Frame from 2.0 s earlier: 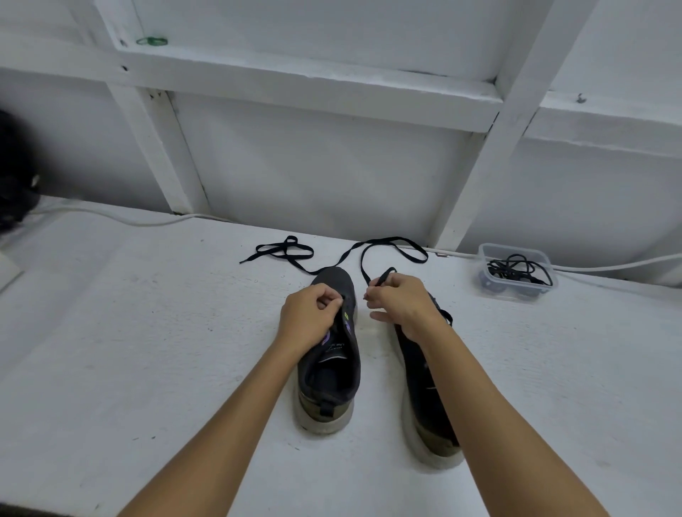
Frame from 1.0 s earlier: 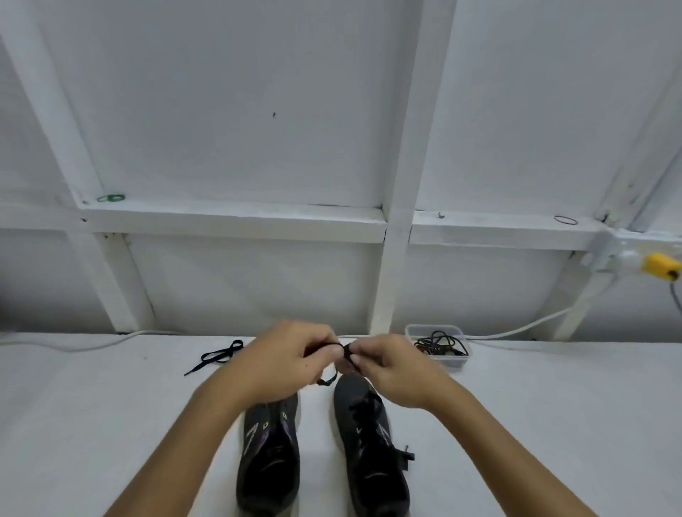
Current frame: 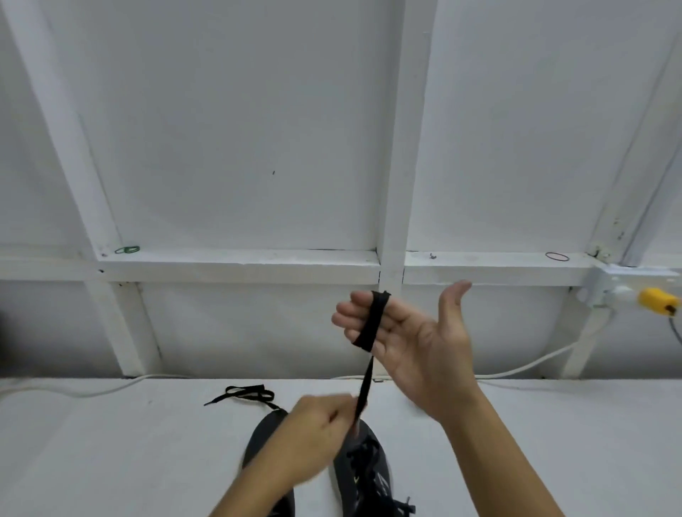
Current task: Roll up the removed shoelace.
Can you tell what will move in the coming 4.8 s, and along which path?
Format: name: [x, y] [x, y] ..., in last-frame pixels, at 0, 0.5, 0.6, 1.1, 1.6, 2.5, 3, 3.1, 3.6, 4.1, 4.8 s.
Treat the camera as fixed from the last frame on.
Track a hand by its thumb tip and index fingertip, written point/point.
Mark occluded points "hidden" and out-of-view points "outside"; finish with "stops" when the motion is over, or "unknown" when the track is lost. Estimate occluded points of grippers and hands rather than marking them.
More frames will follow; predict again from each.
black flat shoelace: [371, 325] [357, 374] [368, 338] [345, 377] [339, 388] [360, 352] [349, 338] [349, 351] [358, 413] [432, 463] [490, 488]
left hand: [358, 397]/[348, 428] [348, 345]/[345, 361] [360, 379]/[360, 398] [341, 362]/[342, 379] [335, 350]/[336, 364] [347, 384]/[350, 399] [355, 401]/[362, 413] [358, 415]/[348, 424] [358, 378]/[367, 379] [423, 441]/[430, 427] [489, 475]/[493, 466]
right hand: [455, 279]/[340, 315] [423, 319]/[315, 383] [440, 295]/[332, 332] [408, 317]/[307, 384] [380, 322]/[305, 400] [381, 300]/[334, 347] [408, 285]/[326, 325] [395, 298]/[327, 341] [365, 352]/[338, 420] [427, 411]/[441, 460] [501, 445]/[479, 478]

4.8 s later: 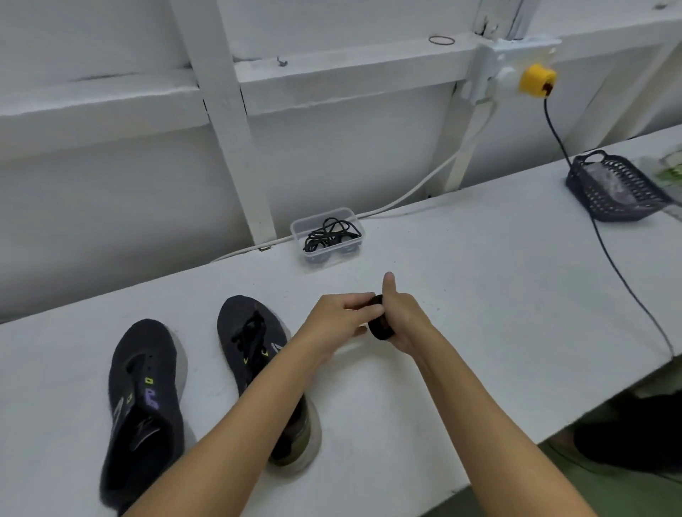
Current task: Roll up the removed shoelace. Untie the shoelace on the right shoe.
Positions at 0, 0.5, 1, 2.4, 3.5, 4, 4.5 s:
black flat shoelace: [379, 318] [378, 290] [376, 286] [370, 301] stops
black flat shoelace: [252, 339] [252, 339] [252, 339] [263, 351] [255, 354] [270, 351] [261, 352]
black sneaker: [261, 368] [261, 368] [261, 368] [261, 368] [261, 368] [278, 380] [266, 378]
left hand: [378, 307]/[382, 297] [371, 288]/[375, 280] [370, 278]/[374, 271] [234, 365]/[239, 358] [232, 365]/[215, 363] [250, 353]/[259, 351] [235, 336]/[240, 341]
right hand: [389, 275]/[371, 311] [383, 285]/[379, 279] [379, 278]/[373, 272] [298, 360]/[297, 371] [285, 369]/[277, 367] [287, 376]/[284, 357] [277, 379]/[270, 359]

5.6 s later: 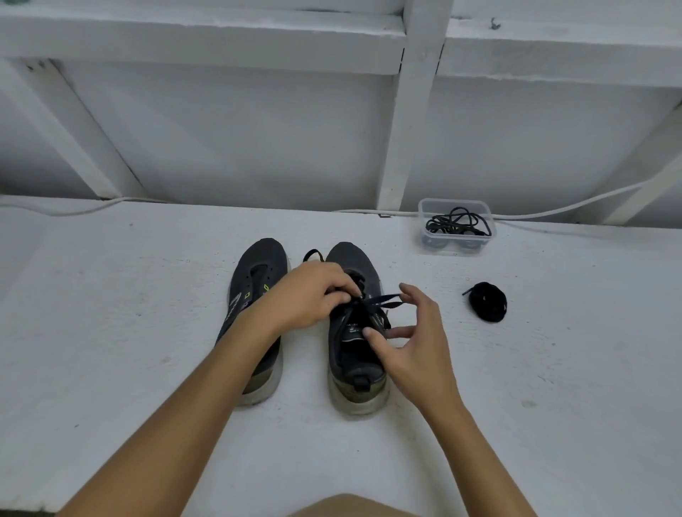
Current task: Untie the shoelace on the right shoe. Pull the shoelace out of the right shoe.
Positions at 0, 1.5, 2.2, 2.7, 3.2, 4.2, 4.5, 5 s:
black flat shoelace: [368, 303] [347, 281] [356, 291] [352, 281] [363, 221] [348, 285] [350, 287] [362, 273]
black sneaker: [356, 330] [356, 325] [354, 327] [354, 326] [361, 325] [361, 325] [364, 324] [368, 308]
left hand: [347, 295]/[360, 291] [280, 232]/[276, 218] [350, 303]/[341, 294] [326, 283]/[333, 297] [279, 203]/[286, 205] [347, 295]/[338, 303] [355, 317]/[346, 317] [365, 289]/[360, 300]
right hand: [364, 332]/[399, 285] [355, 314]/[355, 310] [374, 320]/[368, 298] [372, 292]/[375, 309] [408, 253]/[396, 236] [381, 288]/[375, 278] [389, 315]/[385, 311] [392, 287]/[397, 292]

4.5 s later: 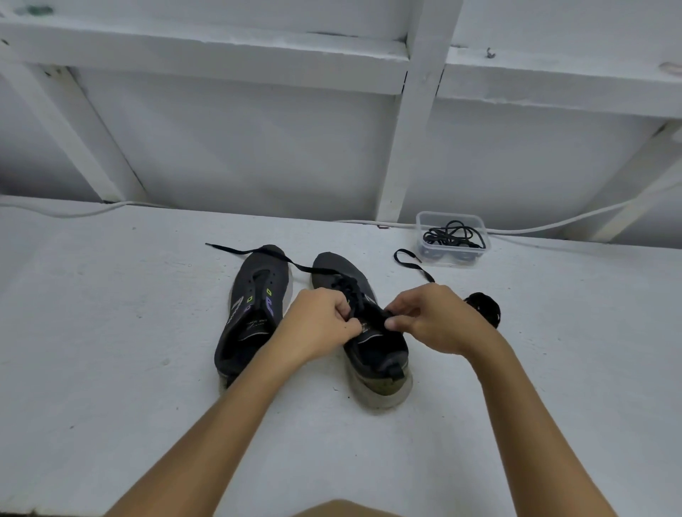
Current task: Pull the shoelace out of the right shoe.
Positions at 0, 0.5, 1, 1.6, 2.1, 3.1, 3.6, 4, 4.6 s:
black flat shoelace: [352, 293] [363, 279] [355, 276] stops
black sneaker: [364, 328] [368, 313] stops
left hand: [356, 322]/[346, 322] [366, 295]/[360, 306] [348, 284]/[340, 302] [338, 271]/[342, 277] [337, 271]/[341, 276] [351, 277]/[346, 286] [358, 290]/[356, 296] [343, 274]/[343, 283] [335, 273]/[338, 282]
right hand: [388, 321]/[384, 317] [392, 294]/[396, 299] [354, 321]/[367, 297] [355, 309]/[367, 298] [357, 310]/[369, 298] [362, 310]/[376, 298] [359, 308]/[371, 300] [361, 306]/[373, 299] [365, 303]/[381, 286]

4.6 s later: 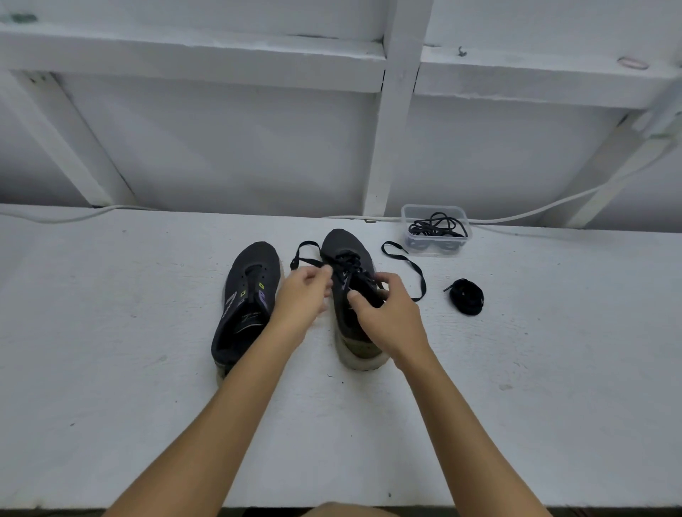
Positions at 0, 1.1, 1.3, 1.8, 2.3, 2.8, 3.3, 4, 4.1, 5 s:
black sneaker: [355, 298] [347, 299] [350, 300] [339, 296] stops
left hand: [325, 264]/[328, 273] [317, 267]/[318, 268] [341, 276]/[327, 264] [355, 314]/[333, 282] [352, 309]/[332, 287] [352, 305]/[331, 288] [352, 306]/[328, 281] [352, 305]/[334, 282] [352, 305]/[332, 282] [351, 305]/[333, 266]
right hand: [354, 290]/[369, 274] [348, 273]/[347, 275] [378, 285]/[373, 286] [347, 285]/[344, 285] [354, 272]/[355, 280] [357, 271]/[361, 278] [370, 265]/[380, 269] [347, 279]/[348, 294] [345, 277]/[349, 289] [351, 278]/[353, 294]

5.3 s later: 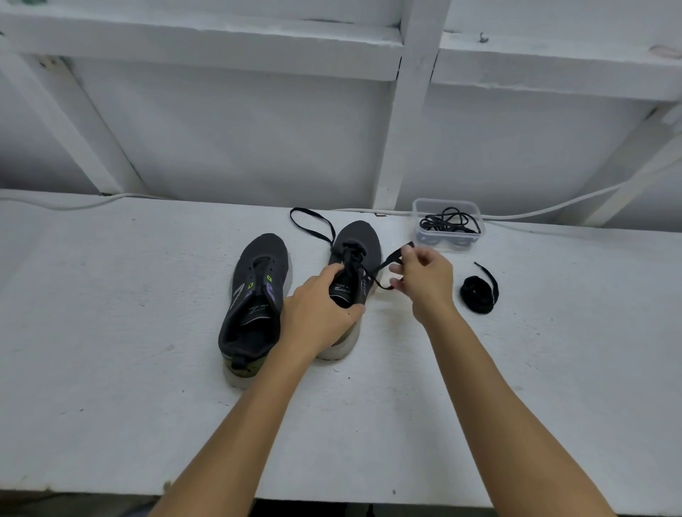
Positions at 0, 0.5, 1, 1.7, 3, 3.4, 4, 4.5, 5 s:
black flat shoelace: [368, 267] [358, 259] [351, 262] [343, 259] [355, 254] [355, 256] [352, 255] stops
black sneaker: [347, 289] [347, 287] [344, 292] [343, 294] [366, 289] stops
left hand: [362, 299]/[342, 263] [363, 297]/[343, 264] [354, 288]/[350, 277] [346, 276]/[348, 279] [352, 256]/[350, 262] [341, 251]/[346, 263] [346, 263]/[348, 266] [357, 267]/[356, 270] [359, 265]/[355, 271]
right hand: [403, 247]/[397, 255] [383, 257]/[383, 271] [365, 278]/[371, 283] [362, 277]/[355, 276] [368, 310]/[377, 275] [357, 317]/[385, 275] [350, 290]/[366, 271] [358, 287]/[372, 270] [359, 286]/[373, 268]

